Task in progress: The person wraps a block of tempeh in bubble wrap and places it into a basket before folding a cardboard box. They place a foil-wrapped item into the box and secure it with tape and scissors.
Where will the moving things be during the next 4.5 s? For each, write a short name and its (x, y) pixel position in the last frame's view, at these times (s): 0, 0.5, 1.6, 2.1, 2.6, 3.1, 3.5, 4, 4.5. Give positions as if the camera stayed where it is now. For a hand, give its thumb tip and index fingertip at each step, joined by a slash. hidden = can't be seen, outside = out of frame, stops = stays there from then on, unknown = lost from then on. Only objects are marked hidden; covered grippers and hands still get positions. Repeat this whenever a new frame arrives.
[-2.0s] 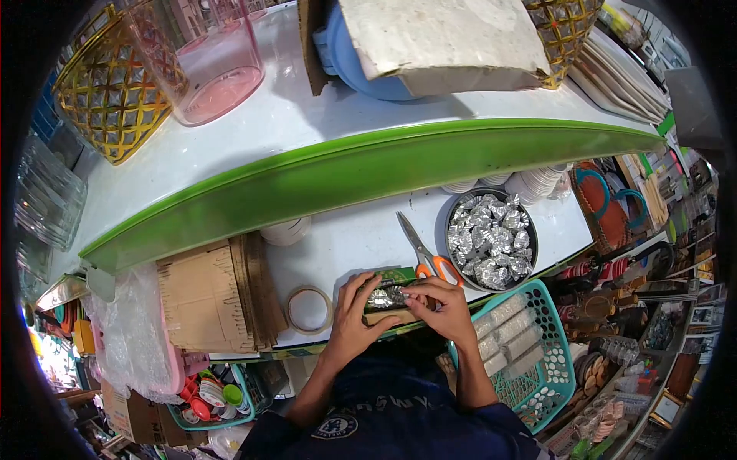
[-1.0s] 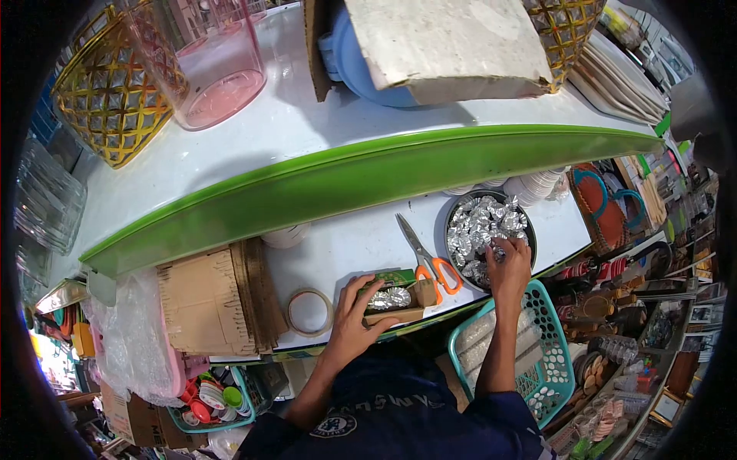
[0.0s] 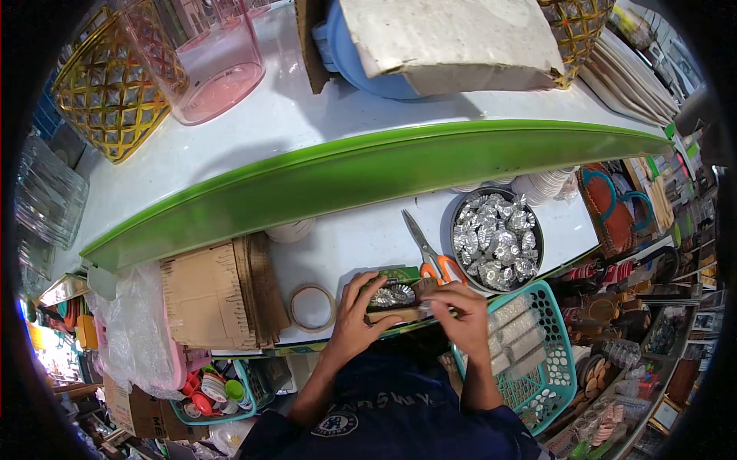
small foil-wrapped piece: (425, 306) (407, 295) (402, 293) (401, 294) hidden hidden hidden hidden hidden
small foil-wrapped piece: hidden hidden hidden hidden hidden (491, 264) (467, 260) (389, 301) (389, 295)
right hand: (430, 299)/(428, 291) (413, 295)/(414, 284) (414, 292)/(412, 283) (411, 291)/(409, 281) (458, 271)/(458, 262) (482, 264)/(481, 254) (470, 264)/(473, 254) (398, 299)/(395, 288) (398, 297)/(396, 288)

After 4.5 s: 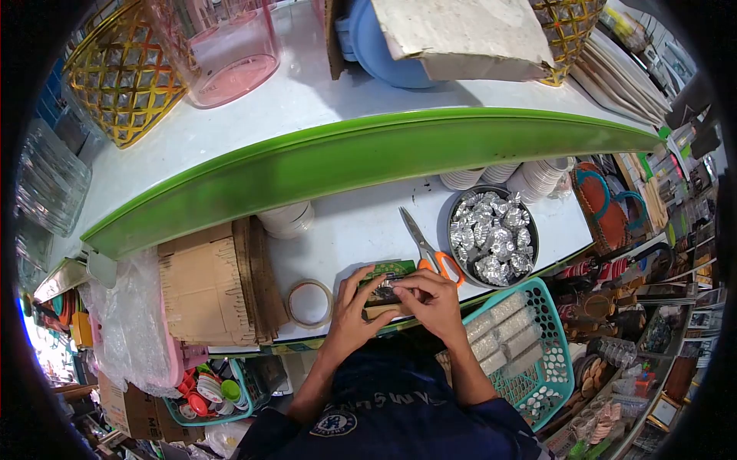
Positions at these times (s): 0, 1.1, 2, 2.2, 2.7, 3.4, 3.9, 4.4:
small foil-wrapped piece: hidden hidden hidden hidden hidden (508, 222) (519, 225) (404, 301)
left hand: (396, 313)/(383, 277) (393, 315)/(383, 282) (393, 315)/(385, 282) (393, 314)/(385, 282) (394, 313)/(385, 282) (394, 314)/(384, 282) (395, 314)/(383, 278) (395, 313)/(363, 261)
right hand: (397, 291)/(395, 282) (489, 263)/(489, 254) (500, 233)/(517, 210) (488, 234)/(499, 214) (483, 250)/(481, 240) (505, 221)/(508, 216) (516, 219)/(519, 216) (412, 293)/(410, 288)

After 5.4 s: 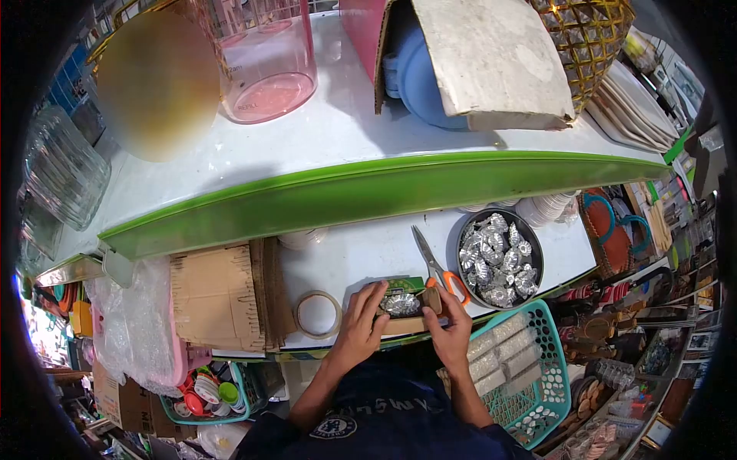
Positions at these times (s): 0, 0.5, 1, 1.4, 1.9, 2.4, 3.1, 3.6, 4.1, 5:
left hand: (393, 321)/(381, 282) (391, 319)/(356, 277) (389, 320)/(356, 282) (384, 323)/(374, 280) (375, 315)/(353, 275) (377, 315)/(378, 305) (379, 312)/(379, 308) (379, 312)/(380, 308) (378, 310)/(380, 302) (361, 321)/(369, 301)
right hand: (427, 308)/(439, 286) (422, 309)/(433, 290) (422, 317)/(433, 294) (418, 321)/(428, 296) (415, 326)/(421, 301) (410, 341)/(417, 306) (413, 318)/(424, 298) (413, 315)/(417, 298) (408, 323)/(411, 301) (406, 326)/(404, 303)

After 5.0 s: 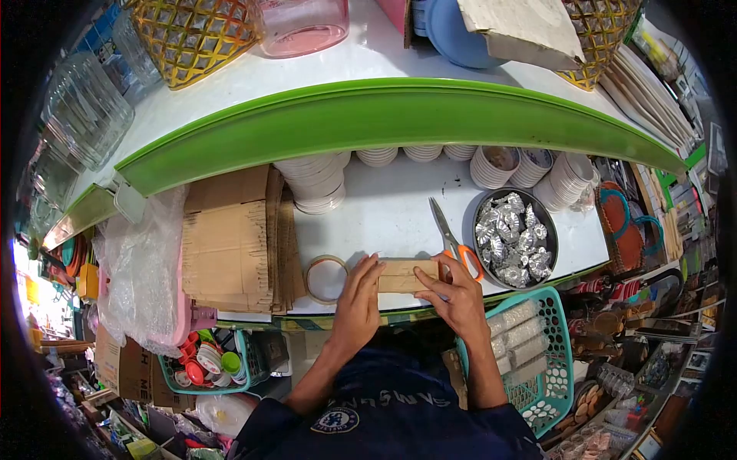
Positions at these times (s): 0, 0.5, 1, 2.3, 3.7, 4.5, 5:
small cardboard box with green lining: (407, 276) (405, 259) (404, 252) (404, 245) stops
roll of clear tape: (327, 279) (328, 278) (327, 278) (346, 277) (368, 287) (370, 298) (369, 300)
left hand: (373, 287)/(383, 266) (348, 297)/(346, 273) (345, 297)/(340, 278) (355, 301)/(351, 285) (388, 319)/(383, 307) (387, 322)/(381, 314) (385, 324)/(384, 314)
right hand: (418, 296)/(418, 271) (418, 278)/(416, 249) (417, 276)/(432, 221) (413, 262)/(430, 211) (385, 311)/(377, 300) (394, 307)/(395, 299) (397, 312)/(398, 303)

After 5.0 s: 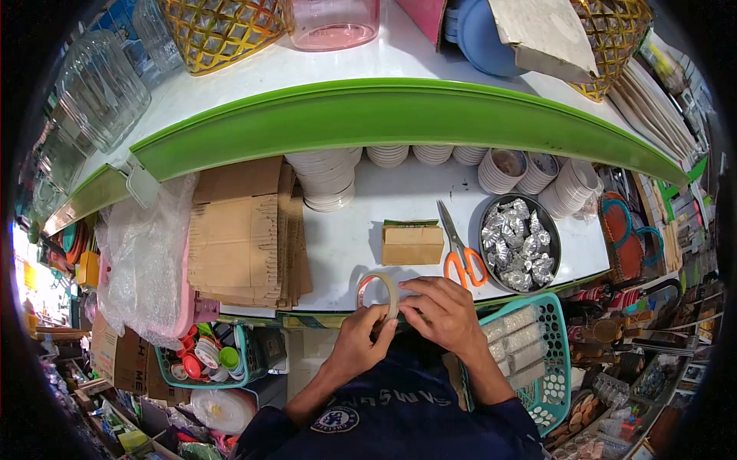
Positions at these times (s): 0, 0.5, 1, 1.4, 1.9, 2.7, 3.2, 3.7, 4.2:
roll of clear tape: (378, 298) (377, 303) (378, 309) (374, 313) (375, 315) (378, 315) (380, 313) (379, 312) hidden
strip of clear tape: hidden hidden hidden (401, 303) (385, 302) (386, 300) (387, 298) (398, 291) (391, 286)
left hand: (391, 323)/(391, 313) (393, 326)/(389, 317) (393, 329)/(390, 320) (377, 324)/(378, 315) (389, 317)/(380, 281) (397, 318)/(389, 285) (394, 309)/(394, 286) (389, 306)/(393, 306) (383, 303)/(386, 301)
right hand: (404, 311)/(406, 301) (401, 316)/(401, 303) (402, 309)/(406, 304) (411, 300)/(412, 298) (400, 309)/(403, 307) (401, 316)/(399, 310) (409, 319)/(405, 307) (461, 278)/(468, 263) (458, 280)/(469, 252)

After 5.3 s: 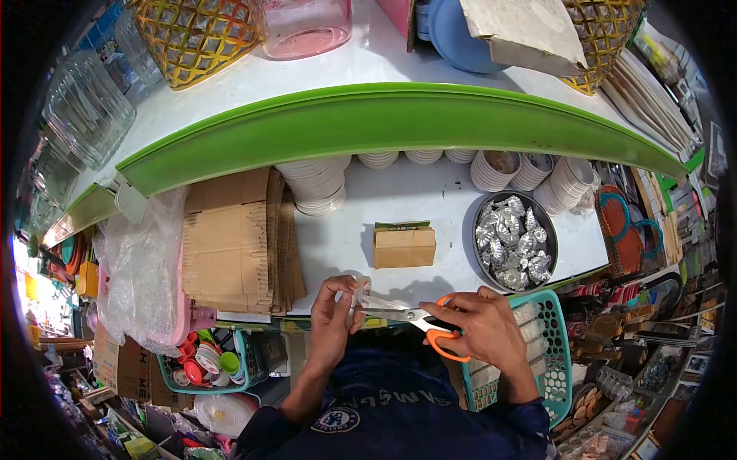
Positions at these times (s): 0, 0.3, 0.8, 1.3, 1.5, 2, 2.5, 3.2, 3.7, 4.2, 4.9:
roll of clear tape: (350, 310) (352, 311) (356, 312) (332, 276) stops
orange-handled scissors: (416, 316) (411, 316) (414, 316) (474, 268) (469, 276) (449, 263) (447, 257) stops
strip of clear tape: (364, 286) (366, 286) (371, 289) (363, 265) (370, 264) (370, 263) (378, 272) (396, 311) (415, 262) (410, 262) (406, 265)
left hand: (347, 290)/(350, 291) (359, 296)/(360, 295) (362, 300)/(363, 297) (384, 313)/(358, 264) (384, 313)/(366, 263) (381, 315)/(363, 264) (390, 321)/(377, 271) (399, 321)/(389, 275) (371, 268)/(363, 236) (381, 254)/(369, 225) (382, 248)/(371, 221)
right hand: (438, 342)/(426, 304) (433, 340)/(420, 302) (435, 338)/(422, 306) (471, 298)/(481, 264) (467, 298)/(479, 268) (448, 287)/(457, 263) (448, 282)/(453, 257) (405, 312)/(406, 301) (422, 266)/(454, 202) (414, 263)/(432, 203) (413, 268)/(430, 203)

